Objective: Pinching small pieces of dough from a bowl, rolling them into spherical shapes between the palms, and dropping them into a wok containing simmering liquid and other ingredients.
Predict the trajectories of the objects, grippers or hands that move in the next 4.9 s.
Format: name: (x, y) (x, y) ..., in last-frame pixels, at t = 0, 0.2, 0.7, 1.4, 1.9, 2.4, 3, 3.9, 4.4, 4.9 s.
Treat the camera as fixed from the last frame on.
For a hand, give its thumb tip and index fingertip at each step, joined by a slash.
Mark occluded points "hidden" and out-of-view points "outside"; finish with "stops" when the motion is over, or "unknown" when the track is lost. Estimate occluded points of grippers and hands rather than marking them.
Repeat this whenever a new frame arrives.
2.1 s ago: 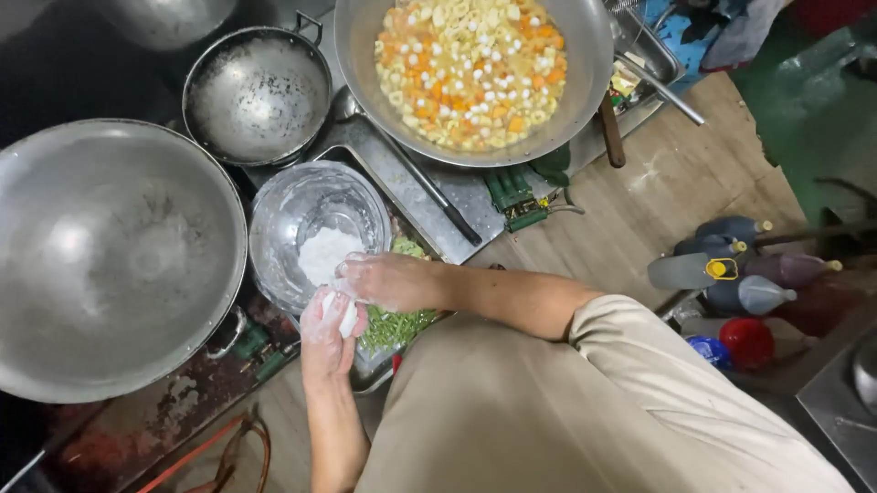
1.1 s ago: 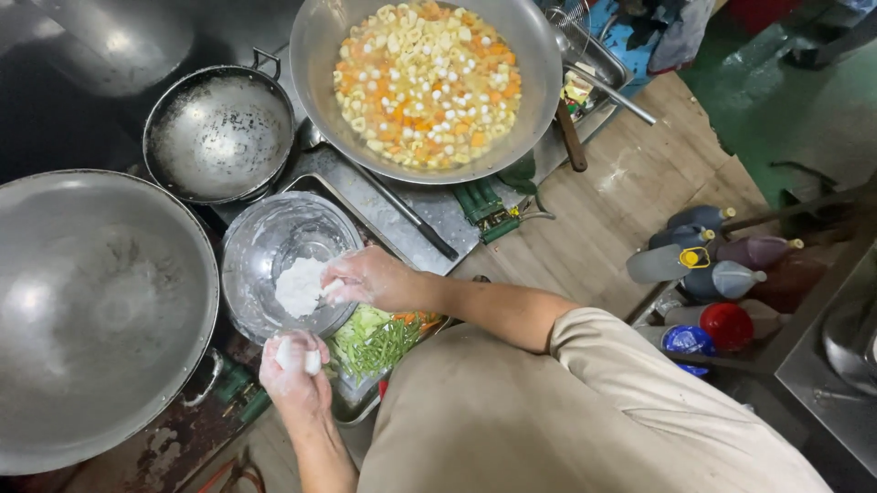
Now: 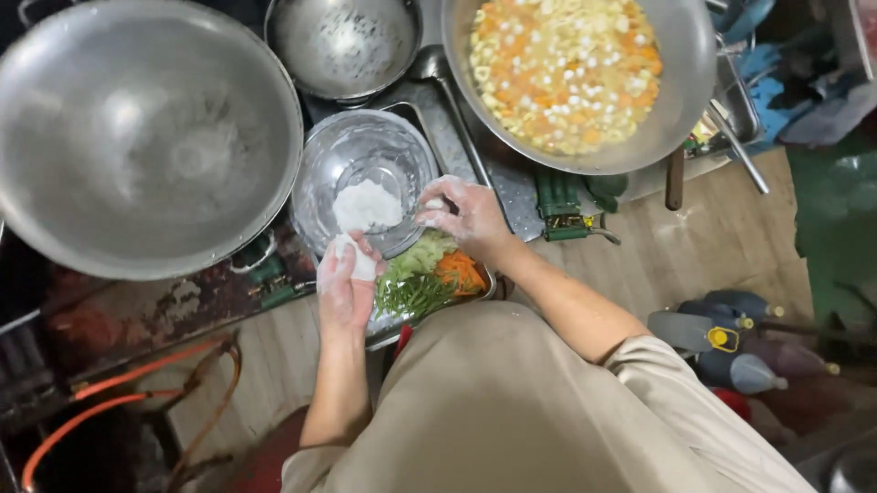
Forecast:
large white dough lump: (358, 260) (355, 274) (369, 255) (462, 269) (517, 274) (522, 284) (510, 270) (465, 296) (457, 294) (444, 299)
small white dough piece: (433, 204) (433, 199) (467, 197) (842, 124) hidden hidden hidden hidden hidden hidden
small white dough piece: hidden hidden hidden hidden hidden hidden (548, 237) (717, 95) (710, 85) (717, 88)
left hand: (349, 246)/(357, 235) (336, 240)/(354, 251) (351, 248)/(361, 234) (446, 255)/(460, 241) (519, 257)/(512, 249) (539, 262)/(521, 251) (529, 254)/(511, 242) (471, 274)/(454, 273) (460, 272)/(445, 273) (448, 276)/(438, 273)
right hand: (418, 222)/(420, 200) (421, 208)/(413, 191) (457, 208)/(451, 191) (872, 126)/(816, 122) (569, 253)/(550, 223) (552, 275)/(541, 267) (545, 246)/(539, 235) (707, 95)/(706, 75) (709, 85)/(704, 68) (712, 89)/(721, 61)

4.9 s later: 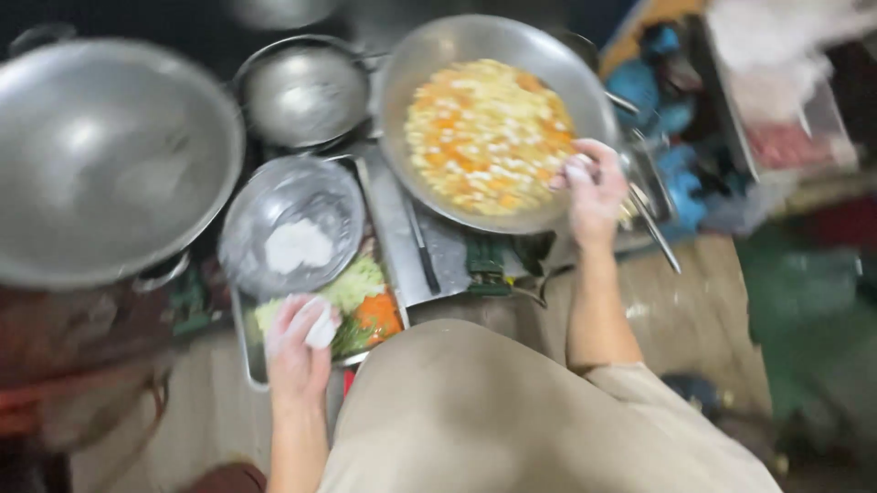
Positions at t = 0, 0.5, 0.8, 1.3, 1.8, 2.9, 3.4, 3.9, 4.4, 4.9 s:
large white dough lump: (322, 327) (319, 323) (318, 324) (317, 326) (316, 325) (360, 317) (369, 319) (342, 326) (319, 334) (321, 336)
small white dough piece: hidden hidden hidden hidden hidden hidden hidden (490, 206) (566, 180) (569, 183)
left hand: (329, 305)/(320, 301) (317, 305)/(310, 305) (314, 305)/(309, 306) (313, 307)/(308, 307) (312, 306)/(306, 307) (357, 307)/(351, 298) (378, 303)/(365, 292) (345, 306)/(337, 297) (318, 313)/(308, 311) (321, 315)/(309, 309)
right hand: (574, 163)/(580, 141) (580, 170)/(585, 163) (585, 168)/(575, 147) (572, 178)/(571, 153) (567, 182)/(565, 165) (452, 222)/(451, 200) (387, 312)/(383, 302) (475, 205)/(471, 190) (562, 177)/(555, 175) (569, 179)/(559, 176)

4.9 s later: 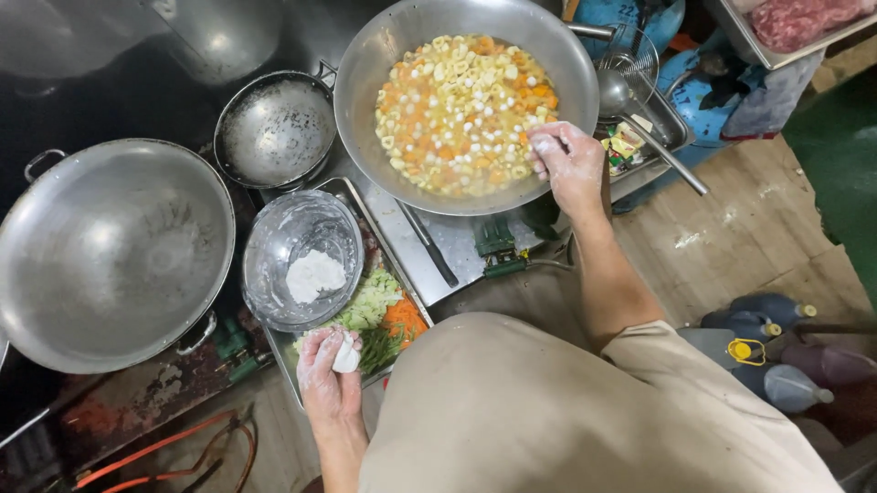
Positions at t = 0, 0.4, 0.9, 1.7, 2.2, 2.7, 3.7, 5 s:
large white dough lump: (345, 356) (354, 347) (352, 347) (349, 342) (340, 345) (378, 329) (375, 318) (353, 346)
small white dough piece: (540, 141) (570, 124) (561, 122) (587, 108) (609, 86) hidden hidden hidden
small white dough piece: hidden hidden hidden hidden hidden hidden (433, 208) (543, 141)
left hand: (339, 338)/(328, 335) (349, 330)/(338, 329) (349, 328)/(341, 327) (343, 326)/(336, 324) (329, 336)/(328, 324) (378, 314)/(367, 304) (382, 300)/(371, 295) (347, 325)/(338, 323)
right hand: (538, 137)/(528, 137) (581, 116)/(581, 96) (554, 116)/(557, 125) (585, 107)/(570, 101) (594, 90)/(602, 71) (412, 288)/(391, 250) (434, 217)/(427, 194) (532, 141)/(534, 129)

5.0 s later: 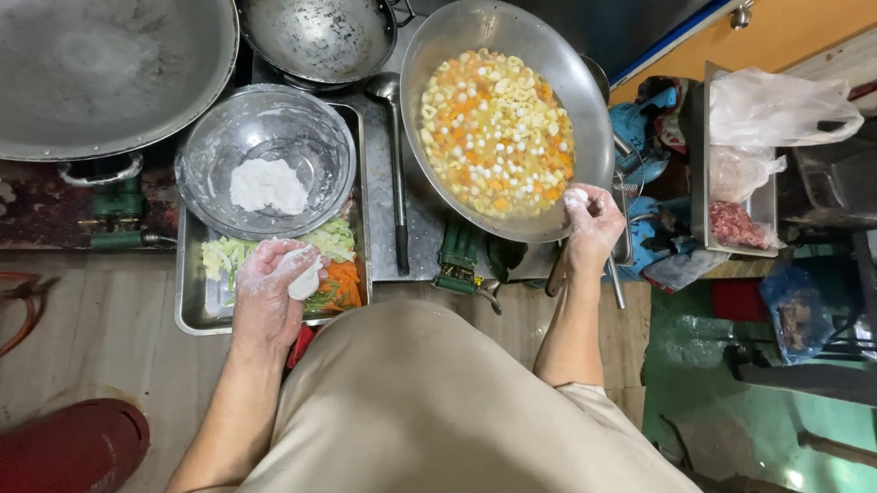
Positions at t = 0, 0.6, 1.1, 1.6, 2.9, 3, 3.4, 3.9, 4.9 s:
large white dough lump: (304, 278) (307, 275) (365, 275) (364, 275) (303, 272) (301, 277) (304, 225) (296, 265) (333, 280)
small white dough piece: hidden hidden hidden hidden (609, 222) (604, 218) (628, 213) (667, 219) hidden
left hand: (311, 253)/(299, 247) (311, 251)/(300, 245) (381, 263)/(380, 249) (385, 259)/(378, 251) (298, 223)/(304, 261) (286, 220)/(301, 261) (295, 223)/(291, 193) (279, 224)/(305, 248) (338, 262)/(337, 255)
right hand: (567, 192)/(575, 184) (585, 190)/(579, 176) (413, 253)/(408, 237) (384, 266)/(384, 249) (609, 217)/(602, 220) (607, 214)/(605, 213) (628, 211)/(632, 194) (666, 218)/(664, 202) (361, 268)/(352, 261)

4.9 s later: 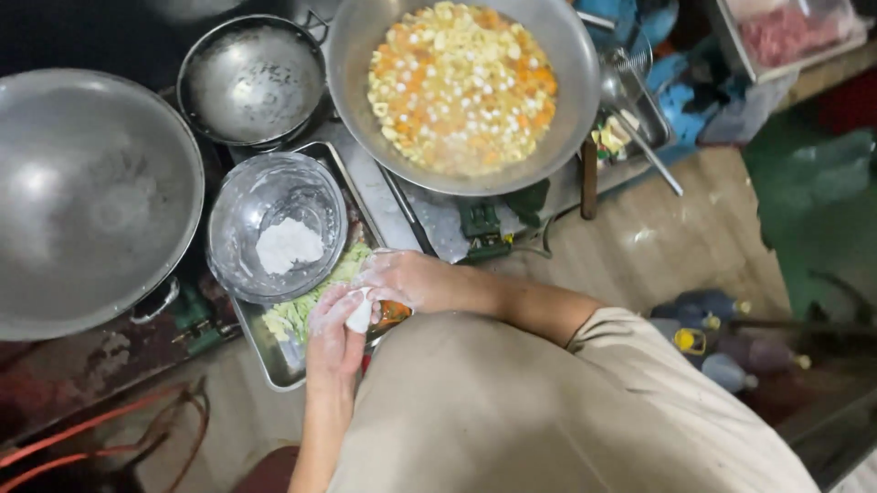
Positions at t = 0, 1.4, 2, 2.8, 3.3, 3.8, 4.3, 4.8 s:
large white dough lump: (360, 312) (345, 321) (340, 321) (330, 322) (329, 322) (330, 321) (338, 308) (367, 309)
small white dough piece: hidden (574, 144) (581, 150) (608, 136) (609, 148) (649, 128) (616, 98) hidden
left hand: (357, 295)/(354, 289) (348, 303)/(339, 303) (337, 301)/(327, 305) (323, 301)/(319, 301) (324, 301)/(317, 303) (324, 301)/(317, 300) (326, 299)/(329, 285) (366, 298)/(359, 287)
right hand: (364, 299)/(357, 295) (574, 144)/(570, 132) (579, 146)/(575, 139) (605, 138)/(598, 124) (606, 140)/(594, 138) (653, 130)/(635, 116) (594, 119)/(608, 83) (382, 303)/(368, 284)

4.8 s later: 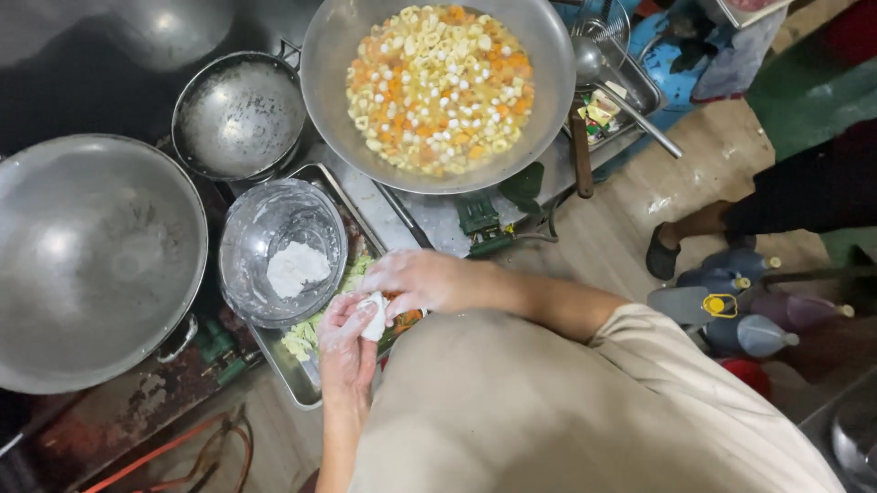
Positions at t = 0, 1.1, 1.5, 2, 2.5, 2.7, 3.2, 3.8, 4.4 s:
large white dough lump: (373, 318) (354, 326) stops
small white dough piece: hidden (469, 169) (537, 146) (538, 138) (558, 138) (559, 129) (577, 126) (579, 127) (567, 133)
left hand: (369, 307)/(362, 298) (346, 312)/(340, 306) (343, 310)/(338, 306) stops
right hand: (380, 311)/(365, 294) (463, 183)/(465, 151) (525, 149)/(531, 134) (527, 146)/(530, 123) (538, 141)/(548, 129) (556, 136)/(554, 114) (570, 126)/(574, 109) (579, 125)/(570, 109) (566, 128)/(550, 124)

